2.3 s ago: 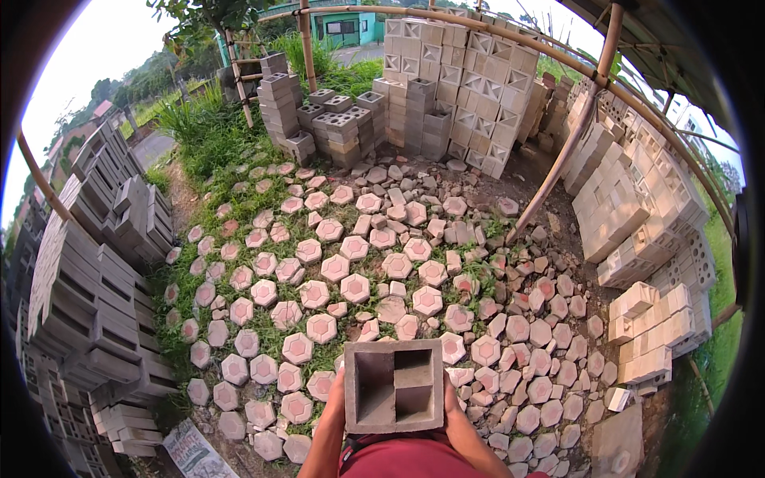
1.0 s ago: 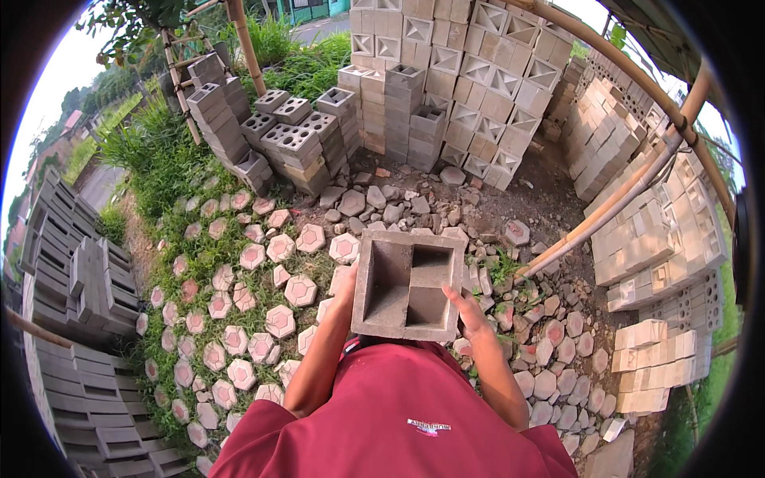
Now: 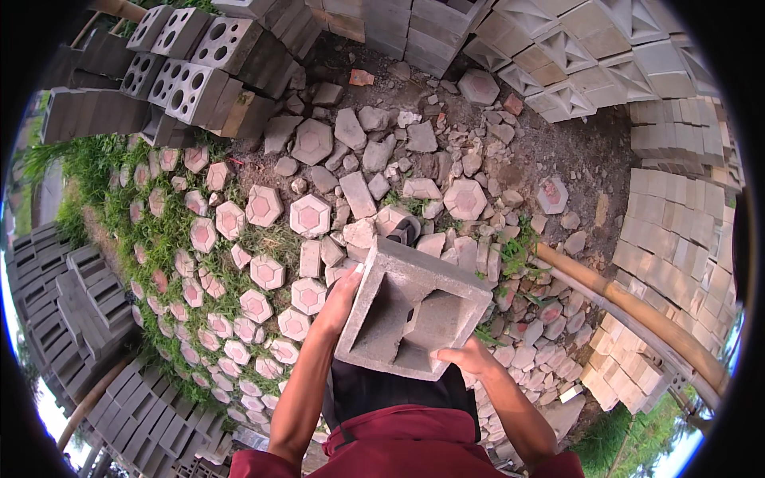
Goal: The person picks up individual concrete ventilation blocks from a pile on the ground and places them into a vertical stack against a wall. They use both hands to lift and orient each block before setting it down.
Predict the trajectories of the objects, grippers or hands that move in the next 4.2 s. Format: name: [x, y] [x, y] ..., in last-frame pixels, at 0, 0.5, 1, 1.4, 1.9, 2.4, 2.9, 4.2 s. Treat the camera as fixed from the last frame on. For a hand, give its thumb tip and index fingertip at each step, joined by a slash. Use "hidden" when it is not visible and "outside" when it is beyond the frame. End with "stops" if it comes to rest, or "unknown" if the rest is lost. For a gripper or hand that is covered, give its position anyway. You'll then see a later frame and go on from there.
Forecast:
gray square concrete ventilation block: [412, 313] [445, 144] [462, 29] outside outside outside outside [369, 19]
left hand: [360, 271]/[372, 267] [388, 126]/[391, 138] [380, 76]/[412, 76] [416, 45]/[442, 44] [415, 13]/[436, 12] [412, 8]/[427, 10] [414, 7]/[426, 10] [362, 270]/[363, 254]
right hand: [436, 356]/[433, 329] [465, 247]/[459, 236] [482, 123]/[478, 122] [509, 67]/[505, 68] [487, 17]/[483, 20] [478, 15]/[476, 20] [476, 12]/[476, 22] [338, 188]/[336, 183]

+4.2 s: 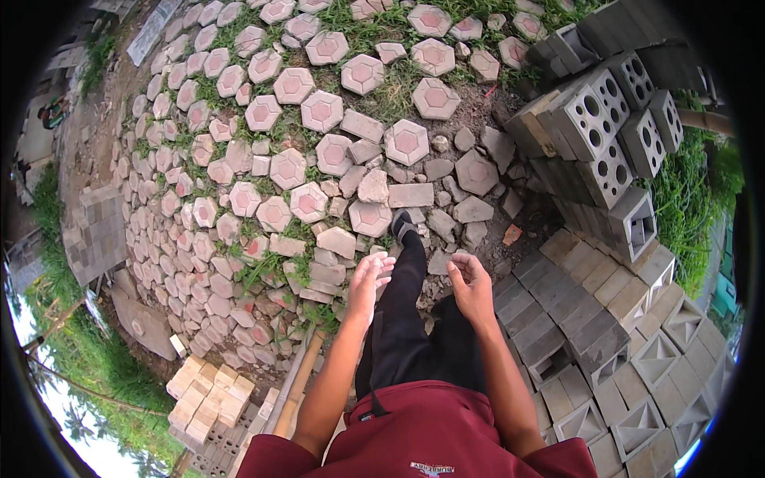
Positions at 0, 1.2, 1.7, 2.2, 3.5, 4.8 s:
left hand: [374, 260]/[384, 255] [152, 136]/[165, 130] [94, 156]/[102, 155] [89, 178]/[96, 178] [66, 253]/[68, 250] [75, 285]/[76, 282]
right hand: [452, 266]/[455, 259] [162, 80]/[169, 76] [101, 103]/[107, 99] [84, 152]/[89, 150] [59, 235]/[61, 233] [70, 272]/[72, 272]

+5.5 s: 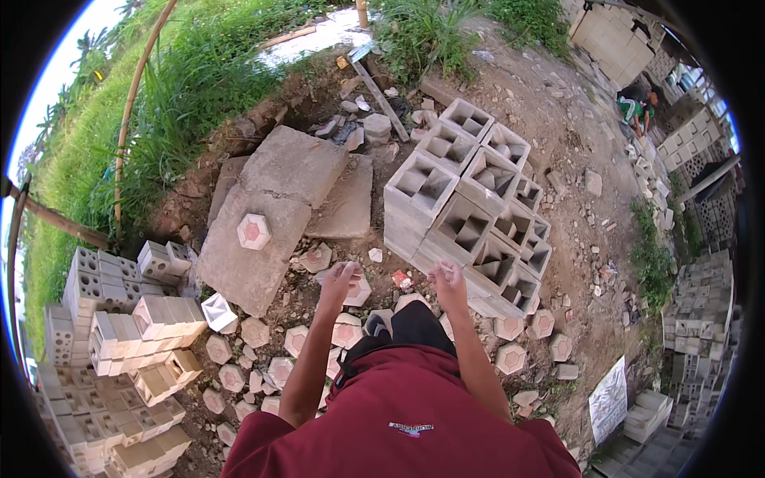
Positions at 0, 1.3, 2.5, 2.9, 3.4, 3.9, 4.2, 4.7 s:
light gray square concrete ventilation block: [421, 186] [421, 186] [421, 192] [419, 197] [416, 237] [458, 299] [501, 358] [505, 433]
left hand: [350, 265]/[357, 268] [384, 171]/[386, 176] [405, 153]/[419, 170] [405, 160]/[418, 176] [429, 193]/[438, 215] [488, 254]/[485, 275] [534, 322]/[523, 338] [545, 416]/[527, 423]
right hand: [435, 266]/[438, 263] [466, 215]/[461, 218] [467, 199]/[454, 200] [455, 223]/[442, 214] [439, 291]/[436, 265] [458, 358]/[455, 332] [487, 410]/[490, 382] [474, 469]/[486, 453]

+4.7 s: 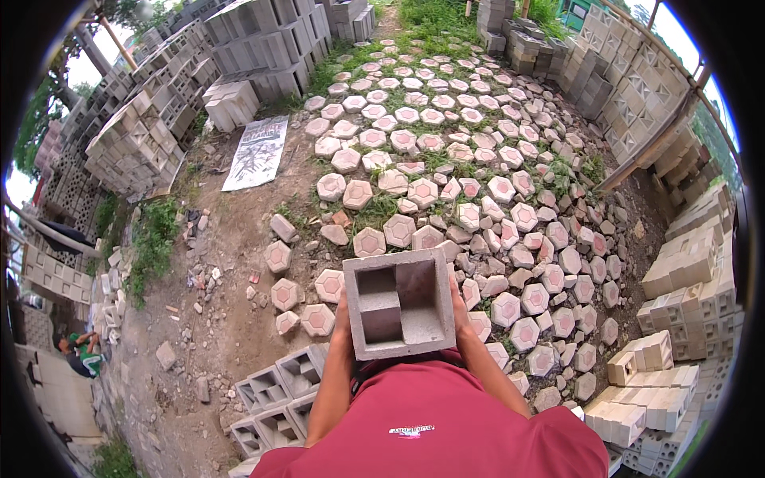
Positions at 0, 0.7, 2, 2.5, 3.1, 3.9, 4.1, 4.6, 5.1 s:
light gray square concrete ventilation block: [399, 304] [388, 169] [476, 75] [498, 65] [540, 58] [571, 52] [571, 51] [577, 64] [591, 70]
left hand: [344, 287]/[366, 285] [354, 131]/[372, 141] [460, 50]/[467, 61] [485, 45]/[490, 54] [530, 40]/[535, 49] [562, 37]/[567, 43] [562, 39]/[566, 45] [566, 56]/[568, 62] [585, 61]/[586, 67]
right hand: [450, 278]/[426, 282] [435, 166]/[420, 169] [503, 77]/[495, 81] [522, 72]/[511, 73] [561, 62]/[553, 64] [589, 56]/[585, 61] [586, 52]/[584, 60] [584, 65]/[583, 69] [595, 75]/[595, 77]

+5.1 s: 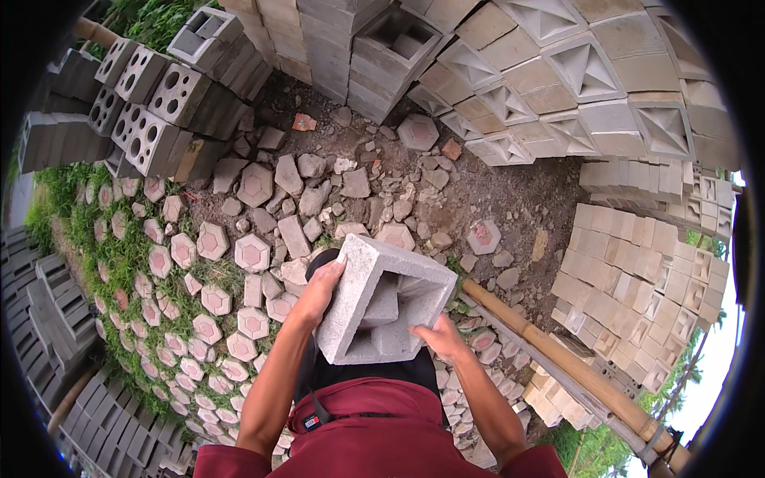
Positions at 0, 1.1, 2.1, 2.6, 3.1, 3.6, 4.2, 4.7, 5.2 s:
light gray square concrete ventilation block: [387, 304] [420, 40] [409, 24] [411, 31] [413, 36] [408, 34] [405, 31] [409, 20] [409, 20]
left hand: [343, 259]/[358, 261] [347, 62]/[376, 65] [338, 51]/[356, 64] [360, 55]/[355, 65] [369, 58]/[373, 62] [340, 58]/[357, 60] [353, 58]/[366, 67] [344, 98]/[359, 102] [329, 212]/[336, 192]
right hand: [413, 327]/[412, 317] [443, 82]/[444, 82] [424, 54]/[424, 56] [445, 45]/[423, 48] [470, 61]/[451, 72] [467, 60]/[446, 72] [455, 38]/[432, 47] [465, 37]/[441, 57] [377, 66]/[363, 92]

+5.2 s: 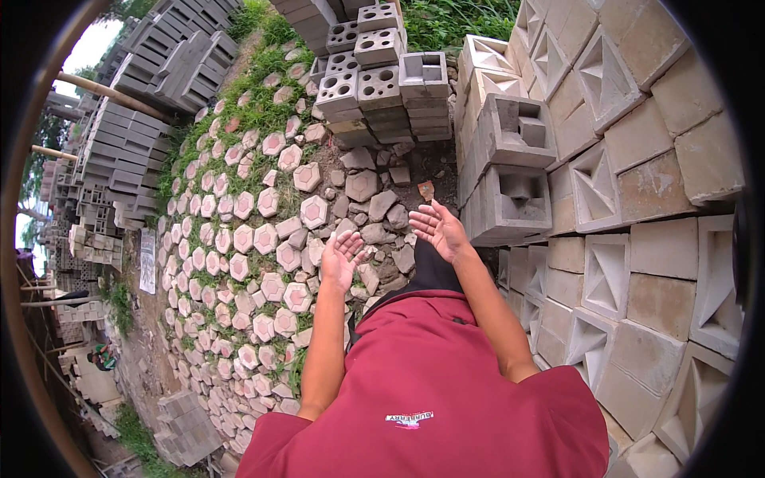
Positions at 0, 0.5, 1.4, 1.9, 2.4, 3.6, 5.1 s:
left hand: [334, 234]/[350, 232] [297, 231]/[310, 226] [259, 267]/[266, 263] [183, 274]/[189, 270] [150, 270]/[155, 267] [145, 342]/[147, 336] [154, 403]/[157, 399]
right hand: [438, 202]/[422, 208] [337, 200]/[343, 193] [274, 224]/[278, 218] [170, 246]/[175, 241] [146, 247]/[149, 245] [137, 327]/[140, 326] [147, 392]/[150, 390]

